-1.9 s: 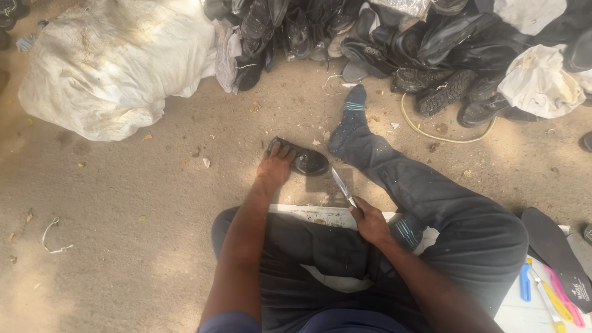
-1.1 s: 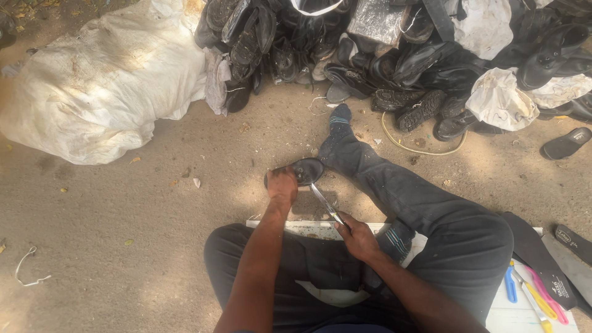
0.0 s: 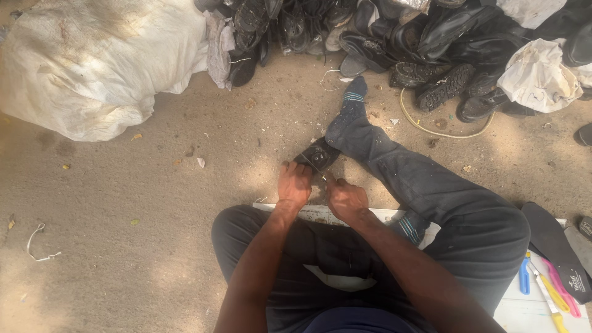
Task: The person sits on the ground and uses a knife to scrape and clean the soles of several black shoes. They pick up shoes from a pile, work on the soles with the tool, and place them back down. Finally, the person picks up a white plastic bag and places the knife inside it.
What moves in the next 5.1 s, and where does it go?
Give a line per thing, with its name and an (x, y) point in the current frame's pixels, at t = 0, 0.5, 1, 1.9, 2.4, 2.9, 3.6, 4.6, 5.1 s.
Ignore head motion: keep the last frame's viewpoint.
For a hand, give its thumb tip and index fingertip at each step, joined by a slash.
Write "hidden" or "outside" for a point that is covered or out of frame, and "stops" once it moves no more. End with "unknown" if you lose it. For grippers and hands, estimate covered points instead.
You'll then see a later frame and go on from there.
steel knife with dark handle: (321, 174) (319, 177) (323, 185) (316, 198) (336, 212) (355, 209) (352, 219) (351, 208) (345, 206)
small black shoe: (315, 157) (315, 159) (314, 161) (316, 161) (329, 173) (344, 178) (345, 176) (322, 184) (321, 185)
left hand: (307, 174)/(309, 173) (309, 175)/(309, 176) (306, 171)/(306, 171) (308, 175)/(307, 172) (331, 191)/(331, 187) (345, 189)/(346, 186) (344, 181)/(343, 180) (343, 193)/(339, 191) (341, 176)/(340, 176)
right hand: (329, 188)/(329, 170) (332, 198)/(334, 189) (330, 199)/(332, 191) (321, 209)/(317, 208) (338, 223)/(339, 219) (351, 224)/(357, 216) (345, 232)/(345, 227) (352, 213)/(348, 215) (347, 219)/(352, 213)

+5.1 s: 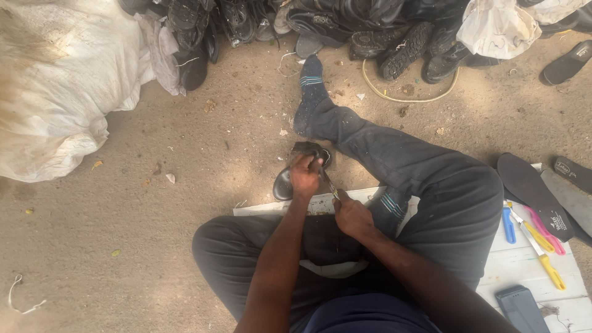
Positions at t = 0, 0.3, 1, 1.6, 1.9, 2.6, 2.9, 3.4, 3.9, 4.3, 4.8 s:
steel knife with dark handle: (331, 186) (326, 192) (313, 191) (318, 186) (325, 200) (324, 182) (317, 174) (320, 201) (322, 205) (319, 211) (330, 206)
small black shoe: (303, 169) (303, 167) (302, 161) (301, 162) (304, 160) (301, 160) (302, 161) (304, 164) (305, 163) (311, 165) (321, 163)
left hand: (321, 157)/(320, 157) (311, 150)/(310, 151) (293, 145)/(296, 143) (309, 159)/(300, 156) (309, 161)/(302, 162) (295, 148)/(296, 156) (293, 146)/(297, 158) (288, 147)/(292, 146) (283, 146)/(292, 144) (284, 148)/(298, 148) (285, 149)/(295, 153)
right hand: (335, 198)/(339, 191) (327, 196)/(330, 195) (320, 204)/(326, 201) (326, 197)/(324, 187) (332, 209)/(329, 200) (337, 192)/(334, 186) (328, 182)/(326, 174) (330, 206)/(329, 201) (330, 218)/(332, 207) (324, 227)/(326, 216) (332, 227)/(338, 208)

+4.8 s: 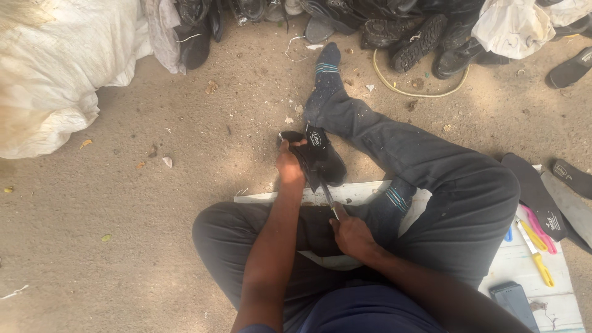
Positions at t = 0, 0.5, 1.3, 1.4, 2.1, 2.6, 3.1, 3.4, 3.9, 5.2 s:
steel knife with dark handle: (330, 199) (303, 139) (335, 183) (349, 196) (491, 86) (346, 156) (350, 166) (338, 160) (348, 148) (384, 125)
small black shoe: (322, 155) (315, 153) (323, 155) (323, 155) (323, 155) (322, 154) (321, 154) (321, 154) (319, 155) (128, 102)
black leather shoe upper: hidden hidden (297, 183) (287, 191) (450, 110) hidden hidden hidden hidden hidden
left hand: (287, 139)/(296, 143) (294, 158)/(288, 149) (294, 178)/(286, 176) (283, 194)/(274, 190) (318, 172)/(316, 175) (333, 180)/(310, 159) (338, 180)/(309, 158) (340, 180)/(304, 154) (321, 166)/(316, 167) (125, 130)/(124, 134)
right hand: (331, 220)/(337, 201) (319, 156)/(315, 140) (360, 195)/(346, 183) (363, 202)/(351, 195) (451, 125)/(459, 119) (362, 173)/(363, 168) (363, 177)/(366, 174) (354, 174)/(353, 165) (355, 164)/(359, 155) (378, 145)/(377, 145)

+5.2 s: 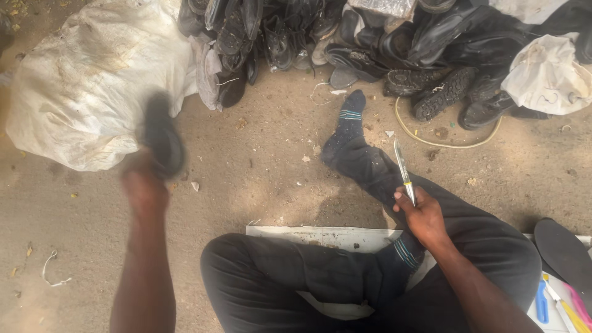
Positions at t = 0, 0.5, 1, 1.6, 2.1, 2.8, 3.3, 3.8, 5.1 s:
steel knife with dark handle: (404, 173) (392, 201) (381, 189) (383, 173) (355, 193) (337, 189) (334, 193) (330, 192) (313, 214)
small black shoe: (231, 86) (229, 88) (286, 152) (317, 172) (319, 171) (321, 171) (318, 172) stops
left hand: (157, 160)/(158, 162) (235, 101)/(214, 90) (304, 174)/(293, 166) (306, 177)/(301, 172) (317, 179)/(312, 177) (321, 182)/(316, 181) (316, 181)/(313, 181) (315, 179)/(313, 180) (316, 181)/(308, 180)
right hand: (396, 194)/(397, 193) (391, 220)/(404, 219) (386, 210)/(397, 209) (385, 195)/(392, 192) (366, 210)/(369, 196) (350, 208)/(348, 195) (341, 207)/(341, 192) (335, 207)/(332, 200) (316, 229)/(317, 219)

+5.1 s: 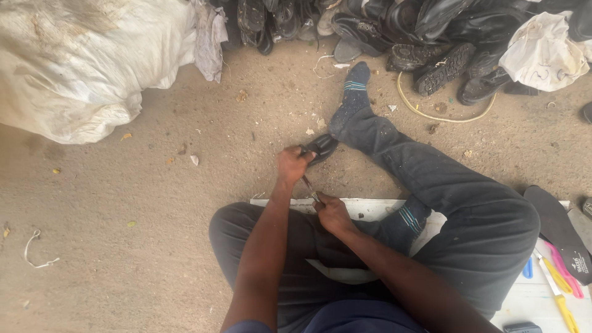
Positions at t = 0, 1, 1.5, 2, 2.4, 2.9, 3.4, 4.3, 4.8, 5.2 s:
steel knife with dark handle: (312, 190) (333, 194) (344, 208) (348, 205) (343, 205) (340, 200) (356, 187) (350, 205) (352, 212) (347, 210)
small black shoe: (315, 151) (322, 159) (332, 164) (338, 164) (338, 165) (337, 164) (339, 176) (334, 176) (338, 182) (332, 179)
left hand: (315, 157)/(307, 156) (323, 173)/(319, 171) (336, 174)/(335, 174) (340, 167)/(338, 168) (338, 166)/(335, 165) (334, 182)/(335, 179) (343, 177)/(339, 176) (337, 177)/(334, 175) (336, 173)/(334, 174) (331, 172)/(330, 175)
right hand: (316, 204)/(315, 195) (335, 209)/(335, 203) (343, 219)/(345, 207) (346, 219)/(353, 207) (336, 217)/(337, 209) (337, 211)/(336, 207) (354, 191)/(355, 184) (355, 220)/(358, 214) (356, 231)/(360, 223) (351, 226)/(355, 217)

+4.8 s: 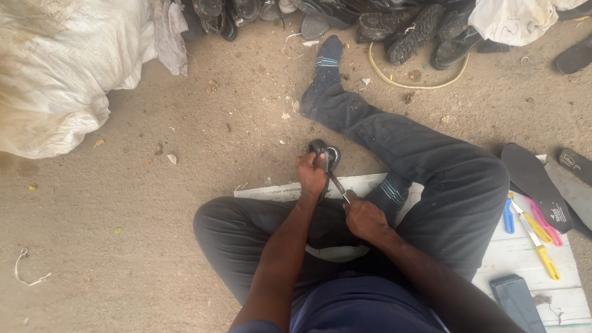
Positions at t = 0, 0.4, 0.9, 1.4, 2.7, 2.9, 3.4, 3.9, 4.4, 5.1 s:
steel knife with dark handle: (339, 189) (334, 188) (337, 201) (336, 181) (340, 160) (338, 161) (332, 167) (336, 181) (337, 187) (351, 174)
small black shoe: (324, 161) (317, 160) (315, 159) (318, 160) (315, 136) (311, 139) (307, 142) (310, 143) (315, 147) (319, 150)
left hand: (321, 153)/(319, 154) (315, 152)/(315, 156) (308, 149)/(307, 149) (310, 150)/(309, 153) (332, 152)/(326, 148) (330, 152)/(326, 149) (322, 155)/(319, 152) (321, 154)/(321, 152) (313, 152)/(315, 152) (322, 160)/(313, 159)
right hand: (346, 207)/(349, 199) (340, 203)/(344, 194) (348, 219)/(350, 210) (338, 191)/(340, 183) (343, 168)/(342, 162) (341, 168)/(341, 163) (338, 174)/(343, 181) (339, 189)/(341, 190) (340, 203)/(345, 196) (355, 201)/(359, 178)

